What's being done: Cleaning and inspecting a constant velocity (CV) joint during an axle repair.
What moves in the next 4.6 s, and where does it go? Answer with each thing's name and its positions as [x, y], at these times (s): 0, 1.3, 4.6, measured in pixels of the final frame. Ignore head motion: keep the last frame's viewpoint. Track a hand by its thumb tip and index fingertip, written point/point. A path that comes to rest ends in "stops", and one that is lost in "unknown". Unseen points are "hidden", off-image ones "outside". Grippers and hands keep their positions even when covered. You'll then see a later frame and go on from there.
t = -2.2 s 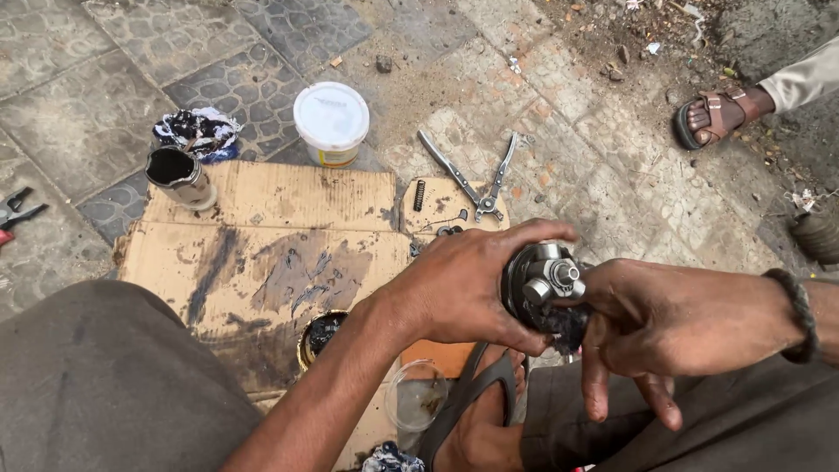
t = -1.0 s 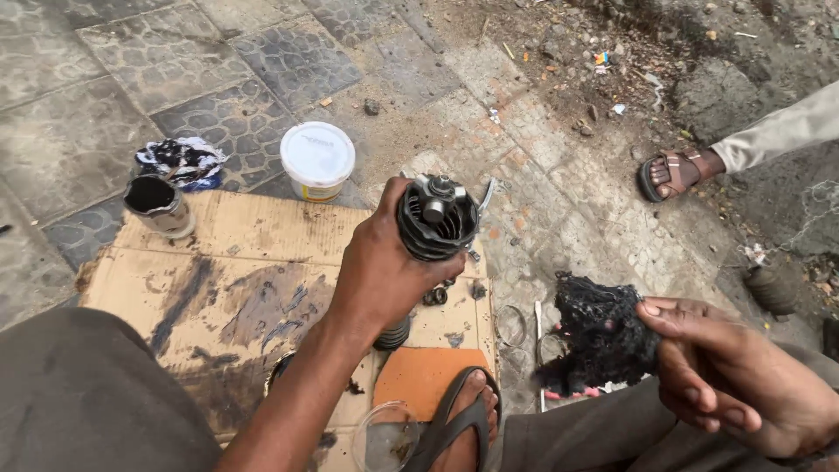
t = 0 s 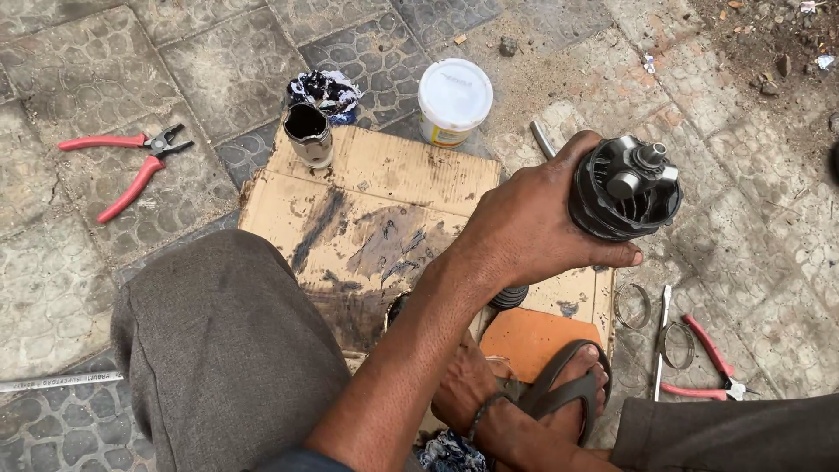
CV axle with tripod joint and black boot: [625, 187] [630, 200] [661, 257]
left hand: [640, 264]/[605, 145] [650, 283]/[622, 161] [662, 347]/[643, 301]
right hand: [441, 387]/[427, 367] [465, 361]/[443, 332] outside

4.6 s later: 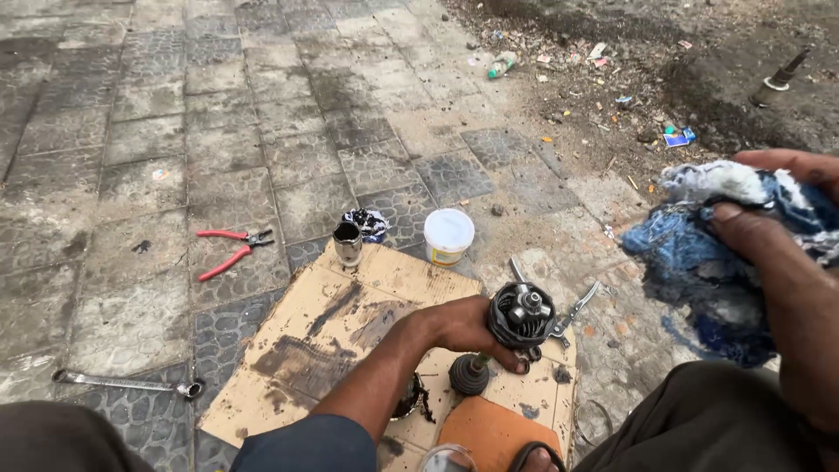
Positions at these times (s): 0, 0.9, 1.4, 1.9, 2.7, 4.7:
CV axle with tripod joint and black boot: [522, 315] hidden hidden [490, 334] stops
blue and white cotton waste rag: [728, 256] [752, 397] [633, 299] [574, 296] [470, 309] [569, 339]
right hand: [734, 220]/[754, 168] [766, 403]/[785, 371] [659, 278]/[663, 250] [602, 309]/[602, 257] [591, 374]/[569, 357] outside/[798, 438]

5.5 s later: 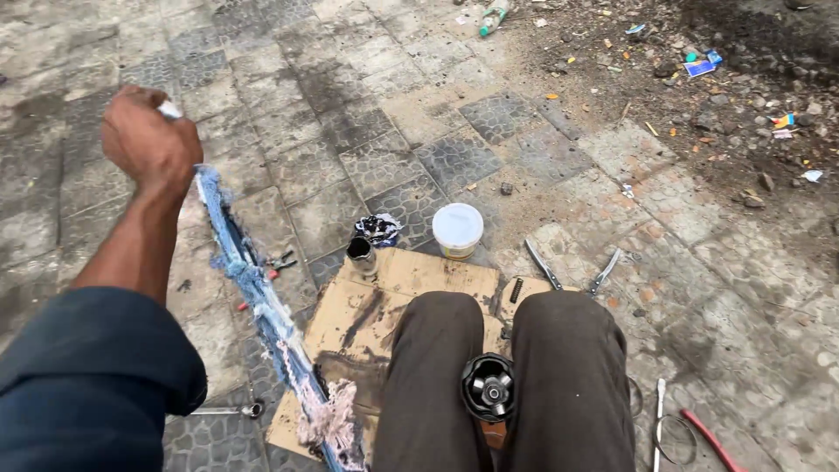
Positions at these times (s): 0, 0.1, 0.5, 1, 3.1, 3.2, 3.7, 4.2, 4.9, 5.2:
CV axle with tripod joint and black boot: [490, 388] [490, 388] [490, 388] [490, 388] [490, 388] [490, 388] [490, 388] [538, 317] [504, 258] [512, 249]
blue and white cotton waste rag: [273, 321] [291, 322] [309, 320] [337, 319] [539, 338] [663, 378] [622, 337] [541, 290] [507, 247] [618, 166]
dark blue and pink cotton waste clump: hidden hidden hidden outside [668, 437] stops
left hand: [188, 121]/[176, 101] [160, 112]/[152, 94] unknown

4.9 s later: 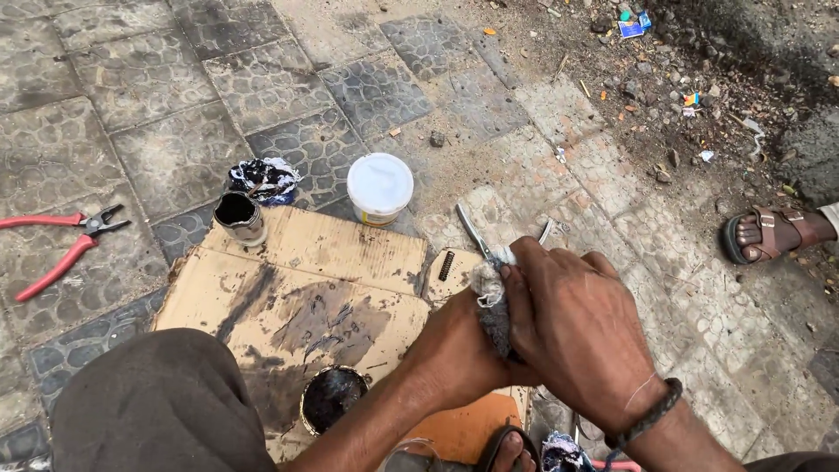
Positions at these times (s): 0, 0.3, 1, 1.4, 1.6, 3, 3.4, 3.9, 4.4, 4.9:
CV axle with tripod joint and black boot: [505, 328] [528, 320] [561, 344] [565, 357] [570, 346] [526, 313] [541, 342] [522, 331] [576, 363] [563, 364]
blue and white cotton waste rag: [493, 296] [700, 225] [623, 280] [542, 318] [626, 253] [617, 293] [587, 300] [555, 404] [616, 364] [637, 364]
left hand: [541, 370]/[518, 316] [540, 380]/[521, 289] [551, 394]/[536, 311] [551, 399]/[534, 324] [549, 399]/[534, 309] [522, 348]/[494, 267] [540, 391]/[523, 280] [510, 373]/[496, 288] [551, 408]/[543, 317] [559, 409]/[546, 320]
right hand: [504, 269]/[517, 261] [691, 227]/[665, 194] [648, 289]/[626, 255] [550, 331]/[542, 309] [633, 259]/[633, 218] [645, 306]/[649, 240] [629, 328]/[606, 270] [575, 397]/[601, 403] [608, 372]/[595, 324] [630, 371]/[646, 347]

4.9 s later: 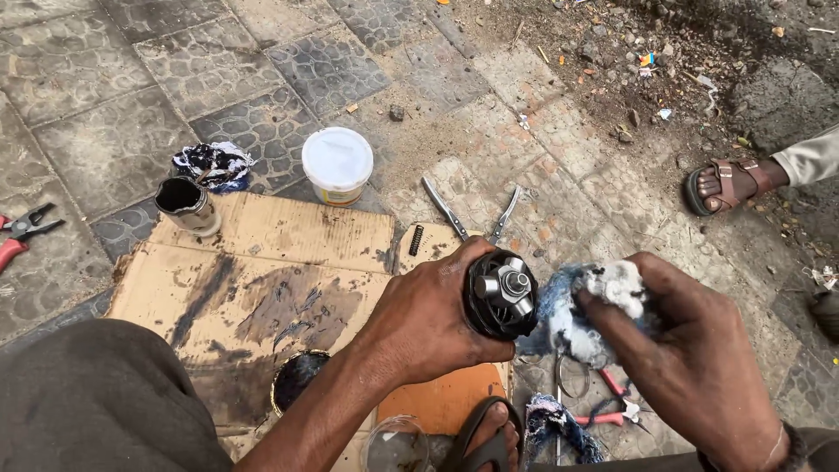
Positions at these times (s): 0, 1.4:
blue and white cotton waste rag: [587, 309] [610, 381]
left hand: [513, 359]/[498, 275] [516, 339]/[496, 257]
right hand: [581, 317]/[595, 292] [578, 345]/[549, 356]

